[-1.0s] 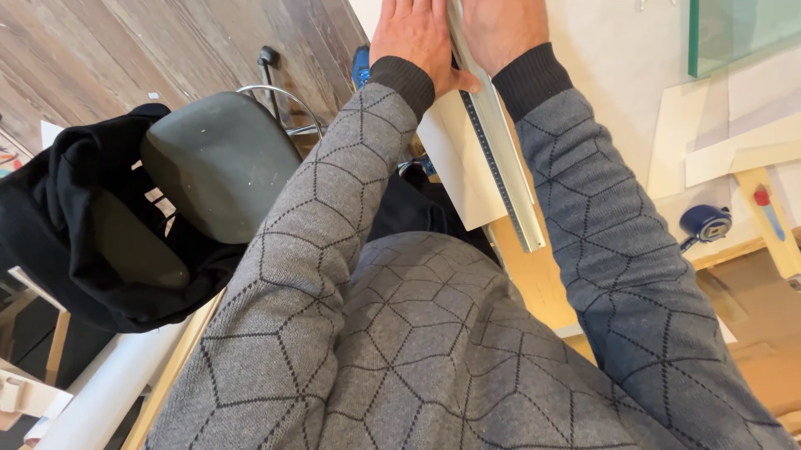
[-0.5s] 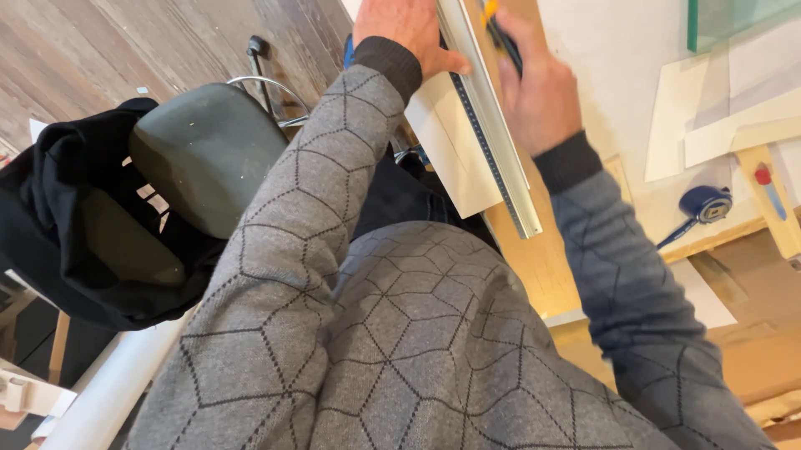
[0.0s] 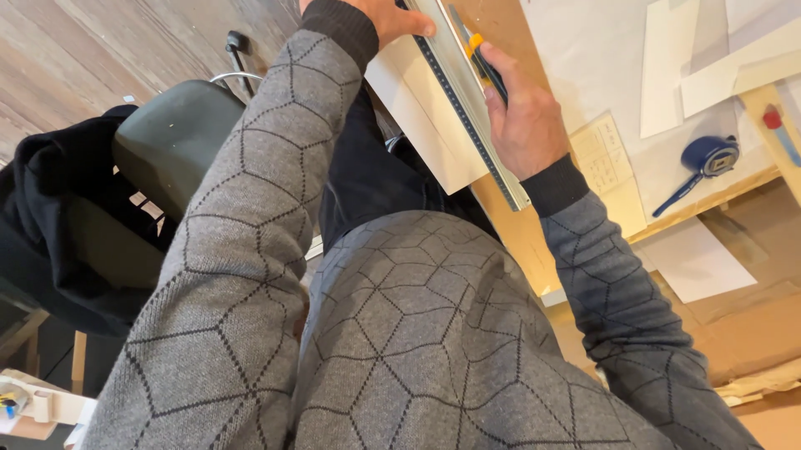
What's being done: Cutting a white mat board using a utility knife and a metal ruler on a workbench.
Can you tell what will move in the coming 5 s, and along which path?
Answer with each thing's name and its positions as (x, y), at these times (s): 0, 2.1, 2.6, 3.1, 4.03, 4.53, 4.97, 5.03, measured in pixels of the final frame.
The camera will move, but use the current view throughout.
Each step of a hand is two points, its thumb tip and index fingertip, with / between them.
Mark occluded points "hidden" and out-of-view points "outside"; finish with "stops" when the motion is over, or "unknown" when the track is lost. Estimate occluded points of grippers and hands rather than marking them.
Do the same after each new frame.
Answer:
orange and black utility knife: (483, 60) (566, 180) (608, 167) (586, 190) (605, 196) stops
long metal ruler with dark scale: (443, 50) (443, 50) (443, 50) (438, 19) outside stops
thin white mat board strip: hidden (610, 109) (610, 109) (610, 109) outside hidden hidden hidden
right hand: (488, 92)/(488, 46) (552, 200)/(560, 169) (581, 190)/(615, 158) (551, 204)/(596, 184) (514, 83)/(521, 83) (586, 83)/(588, 81) unknown

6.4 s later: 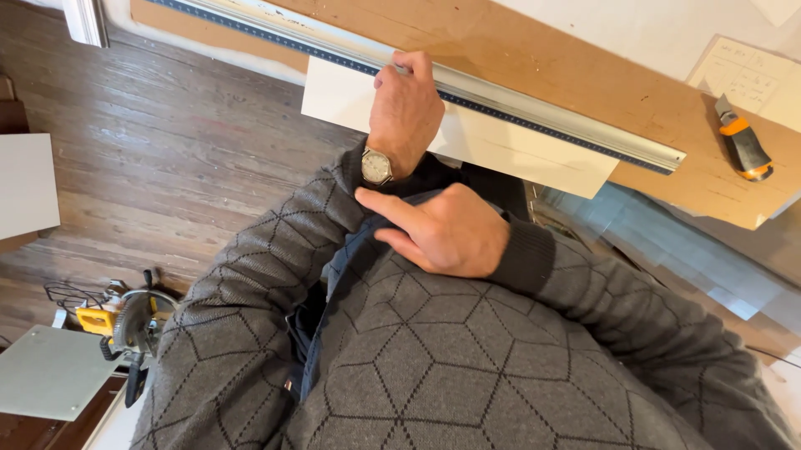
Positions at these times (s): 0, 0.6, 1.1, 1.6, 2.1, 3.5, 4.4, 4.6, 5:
long metal ruler with dark scale: (425, 77) (429, 75) (434, 70) (454, 78) (452, 80) (456, 76) (459, 76) (460, 75) (469, 85)
left hand: (415, 100)/(407, 84) (414, 87)/(403, 74) (329, 73)/(326, 35) (319, 65)/(319, 19) (349, 67)/(350, 18) (323, 62)/(321, 15) (325, 60)/(322, 14) (324, 64)/(325, 21) (318, 80)/(318, 44)
right hand: (381, 235)/(367, 198) (473, 130)/(477, 122) (606, 165)/(633, 143) (614, 174)/(638, 154) stops

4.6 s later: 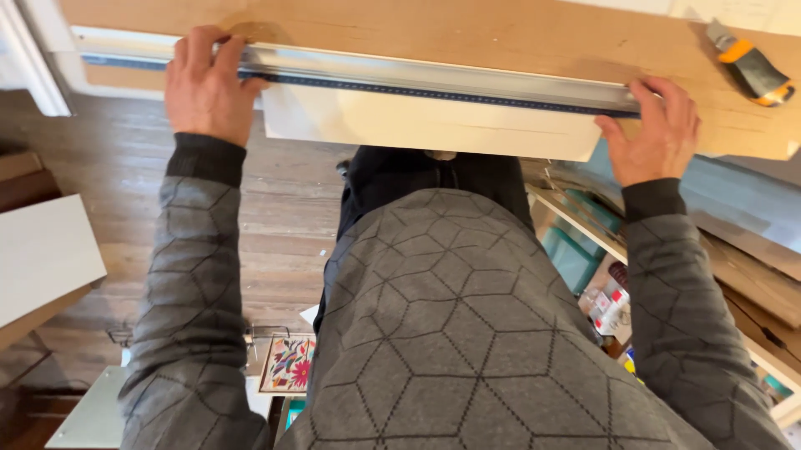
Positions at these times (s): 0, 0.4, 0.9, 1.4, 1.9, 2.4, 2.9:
left hand: (259, 91)/(243, 51) (260, 108)/(246, 74) (263, 104)/(248, 73) (263, 106)/(249, 72) (260, 86)/(237, 43) (258, 87)/(237, 41) (254, 82)/(247, 49)
right hand: (608, 132)/(635, 101) (603, 130)/(631, 99) (604, 134)/(633, 104) (608, 133)/(636, 104) (612, 127)/(637, 98) (614, 125)/(638, 94) (611, 115)/(637, 82)

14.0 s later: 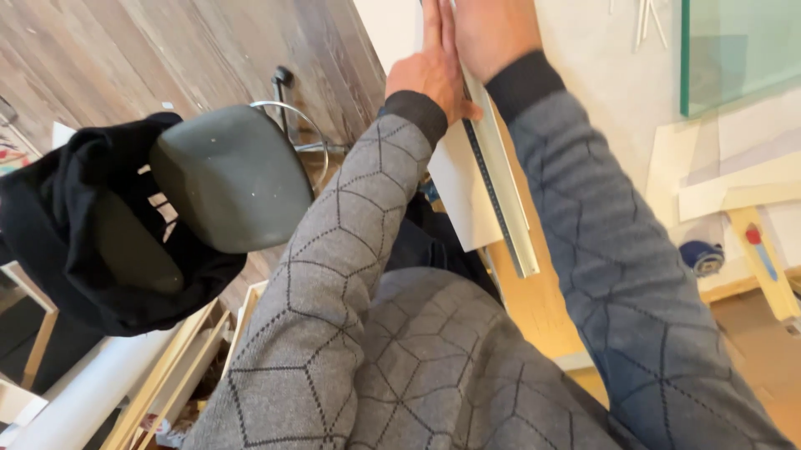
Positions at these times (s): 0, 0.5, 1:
orange and black utility knife: hidden (505, 92) (541, 223)
left hand: (478, 110)/outside (479, 94)/(446, 54) (474, 81)/(454, 66)
right hand: (467, 8)/outside (507, 127)/(511, 88) (541, 253)/(548, 226)

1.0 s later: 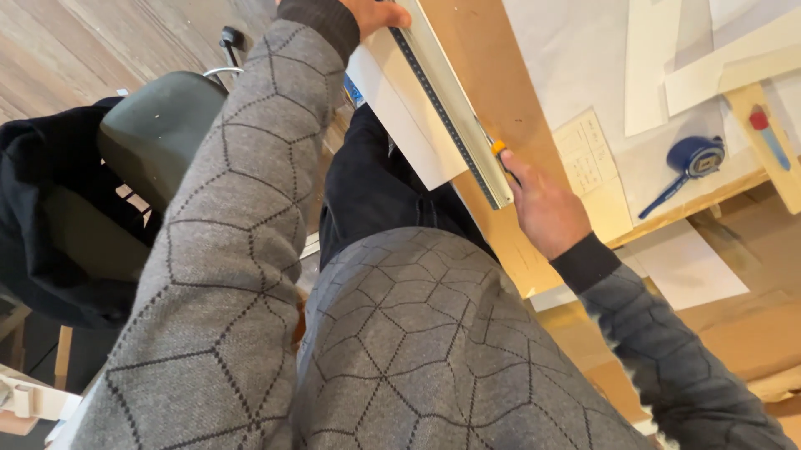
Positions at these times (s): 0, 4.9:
right hand: (509, 187)/(510, 156) (514, 177)/(524, 142)

